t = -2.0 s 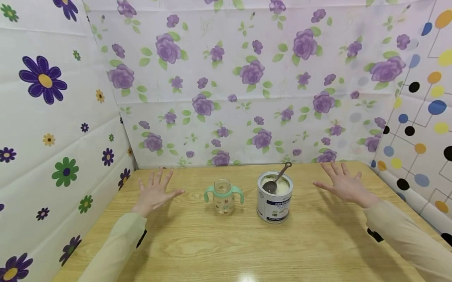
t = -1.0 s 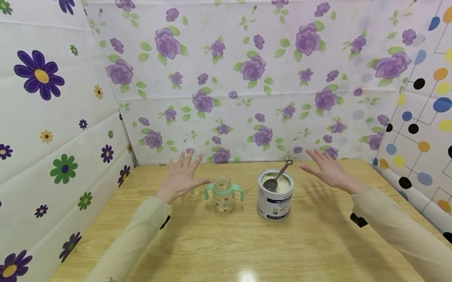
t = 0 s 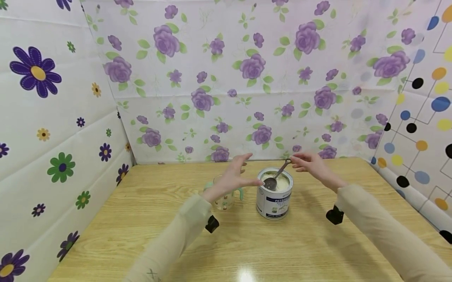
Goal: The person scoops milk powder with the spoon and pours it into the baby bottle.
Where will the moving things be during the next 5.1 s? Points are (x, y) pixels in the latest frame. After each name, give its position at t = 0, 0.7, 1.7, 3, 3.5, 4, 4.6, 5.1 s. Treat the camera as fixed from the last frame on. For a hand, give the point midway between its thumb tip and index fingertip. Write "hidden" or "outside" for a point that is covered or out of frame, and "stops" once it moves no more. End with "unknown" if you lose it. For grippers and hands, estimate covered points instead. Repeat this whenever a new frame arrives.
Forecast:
dark brown spoon: (278, 175) (278, 175) (275, 174) (283, 166) (280, 172) (279, 172) (279, 174) (280, 176)
left hand: (254, 167) (263, 179) (266, 180) stops
right hand: (287, 156) (282, 160) (279, 157) (285, 153) (283, 158) (279, 160) stops

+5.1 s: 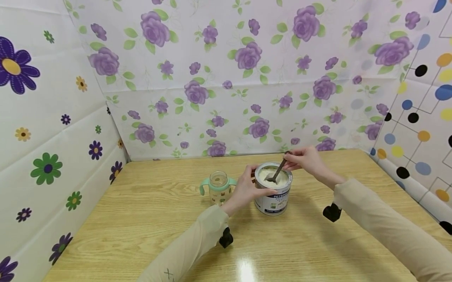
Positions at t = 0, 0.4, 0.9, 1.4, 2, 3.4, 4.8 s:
dark brown spoon: (278, 171) (280, 167) (281, 163) (282, 164) (282, 163) (286, 159) (265, 145)
left hand: (264, 177) (265, 177) (265, 177) (265, 177) (265, 177) (257, 163) (216, 155)
right hand: (279, 157) (284, 152) (287, 149) (289, 149) (290, 149) (293, 145) (275, 135)

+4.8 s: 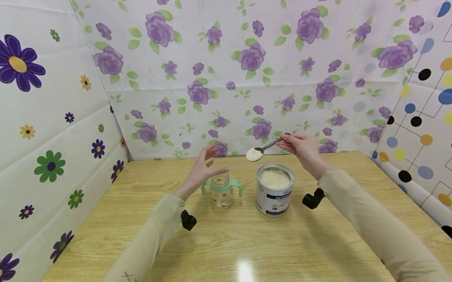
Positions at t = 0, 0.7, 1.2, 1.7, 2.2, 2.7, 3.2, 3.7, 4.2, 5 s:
dark brown spoon: (267, 146) (251, 150) (242, 155) (237, 158) (234, 160) (232, 161) (230, 163) (229, 165) stops
left hand: (218, 156) (216, 170) (218, 180) stops
right hand: (278, 136) (261, 139) (253, 143) (247, 144) (243, 146) (239, 147) (235, 149) (232, 151) (234, 153) (235, 156)

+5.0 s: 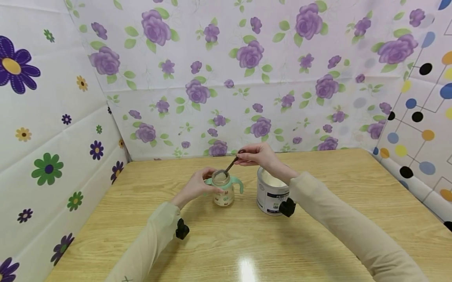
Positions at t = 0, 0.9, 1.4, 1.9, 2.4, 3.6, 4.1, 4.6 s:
dark brown spoon: (230, 166) (230, 166) (231, 161) (235, 154) (253, 145) (285, 148) (289, 154) (289, 159)
left hand: (220, 180) (220, 180) (220, 180) (219, 180) (219, 179) (239, 163) (259, 168) (265, 172)
right hand: (235, 155) (236, 155) (237, 150) (245, 142) (264, 134) (296, 136) (299, 142) (298, 147)

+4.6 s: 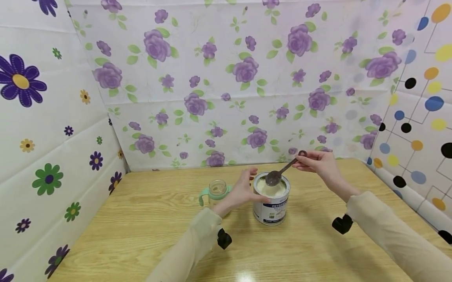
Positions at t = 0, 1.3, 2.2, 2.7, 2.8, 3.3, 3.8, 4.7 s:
dark brown spoon: (284, 169) (278, 174) (273, 179) (275, 180) (275, 180) (278, 176) stops
right hand: (293, 157) (281, 165) (277, 170) (280, 169) (280, 169) (286, 165) stops

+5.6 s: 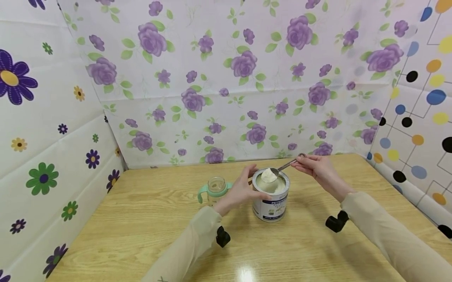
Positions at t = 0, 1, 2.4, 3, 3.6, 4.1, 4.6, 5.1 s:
dark brown spoon: (282, 168) (270, 156) (239, 160) (233, 163) (228, 166) (225, 169) (225, 171) (224, 173)
left hand: (259, 177) (232, 159) (213, 183) stops
right hand: (292, 158) (281, 147) (250, 148) (244, 150) (237, 153) (231, 156) (230, 159) (230, 161)

